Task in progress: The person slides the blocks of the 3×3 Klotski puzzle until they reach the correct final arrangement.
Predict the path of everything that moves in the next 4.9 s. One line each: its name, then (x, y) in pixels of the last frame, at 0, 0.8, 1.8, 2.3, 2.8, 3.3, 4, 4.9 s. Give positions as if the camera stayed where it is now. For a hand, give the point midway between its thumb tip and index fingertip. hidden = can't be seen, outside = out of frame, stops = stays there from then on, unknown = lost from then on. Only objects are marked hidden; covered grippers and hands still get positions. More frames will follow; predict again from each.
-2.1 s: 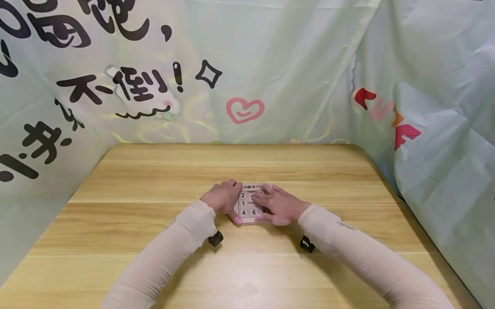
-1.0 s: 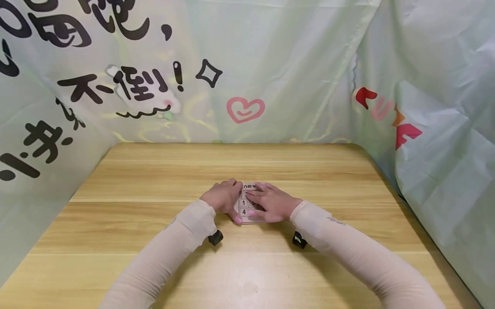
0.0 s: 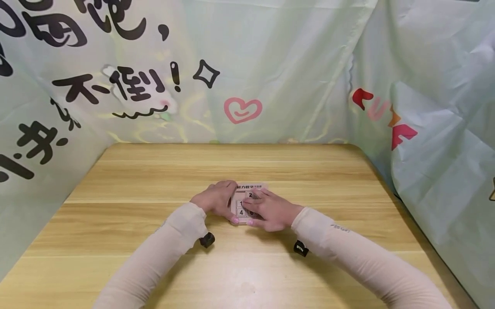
number 4 puzzle tile: (241, 213) (241, 213) (240, 212) (241, 207) (240, 203) stops
right hand: (249, 214) (245, 204) (250, 220) (247, 216) (250, 205) (256, 214) (257, 222) (248, 222)

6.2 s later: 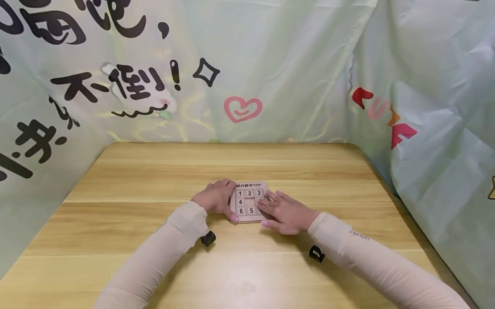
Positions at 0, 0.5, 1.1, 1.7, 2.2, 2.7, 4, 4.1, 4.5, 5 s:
number 8 puzzle tile: (259, 202) (253, 201) (250, 202) (250, 202) (250, 202) (250, 202) (250, 208) (250, 204) stops
right hand: (263, 215) (257, 213) (262, 221) (261, 213) (257, 220) (266, 219) (257, 217) (256, 214) (251, 217) (249, 222)

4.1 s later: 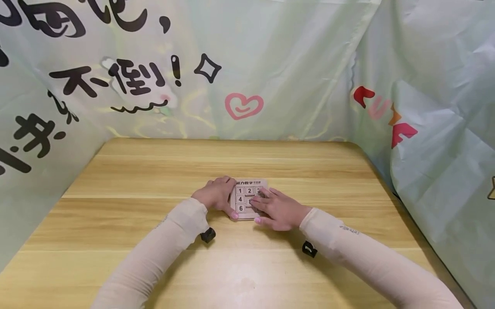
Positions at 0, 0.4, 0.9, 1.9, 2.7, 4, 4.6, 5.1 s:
number 6 puzzle tile: (241, 208) (241, 208) (244, 208) (251, 208) stops
number 8 puzzle tile: (251, 202) (250, 199) (250, 199) (250, 199) (250, 199) (241, 200) stops
right hand: (257, 212) (251, 214) (249, 220) (250, 210) (251, 220) (249, 210) (263, 209) (255, 211)

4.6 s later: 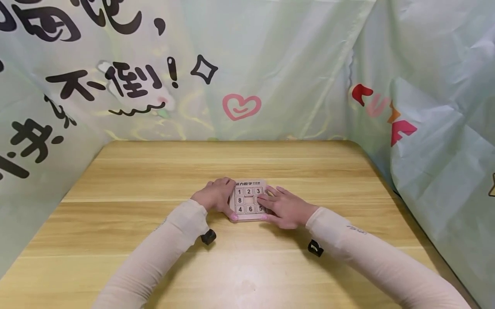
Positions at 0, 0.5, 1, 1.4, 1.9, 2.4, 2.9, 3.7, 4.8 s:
right hand: (263, 209) (254, 212) (264, 217) (261, 209) (257, 220) (265, 217) (255, 211) unknown

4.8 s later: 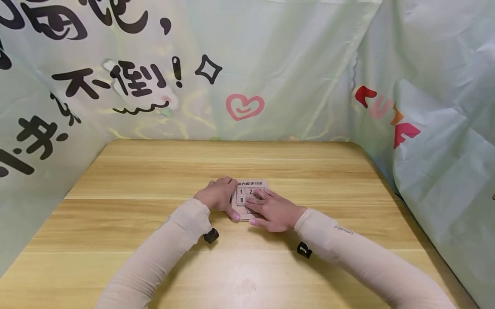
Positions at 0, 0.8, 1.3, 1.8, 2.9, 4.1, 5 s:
number 4 puzzle tile: (251, 209) (251, 209) (251, 209) (251, 209) (251, 209) (251, 209) (261, 210)
number 8 puzzle tile: (241, 200) (243, 203) (246, 209) stops

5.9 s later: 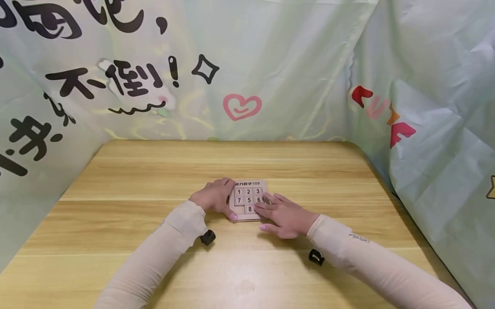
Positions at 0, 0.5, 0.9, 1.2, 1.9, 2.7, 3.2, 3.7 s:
right hand: (260, 219) (247, 212) (247, 219) (249, 221) (253, 211) (259, 210) (252, 211) (262, 218)

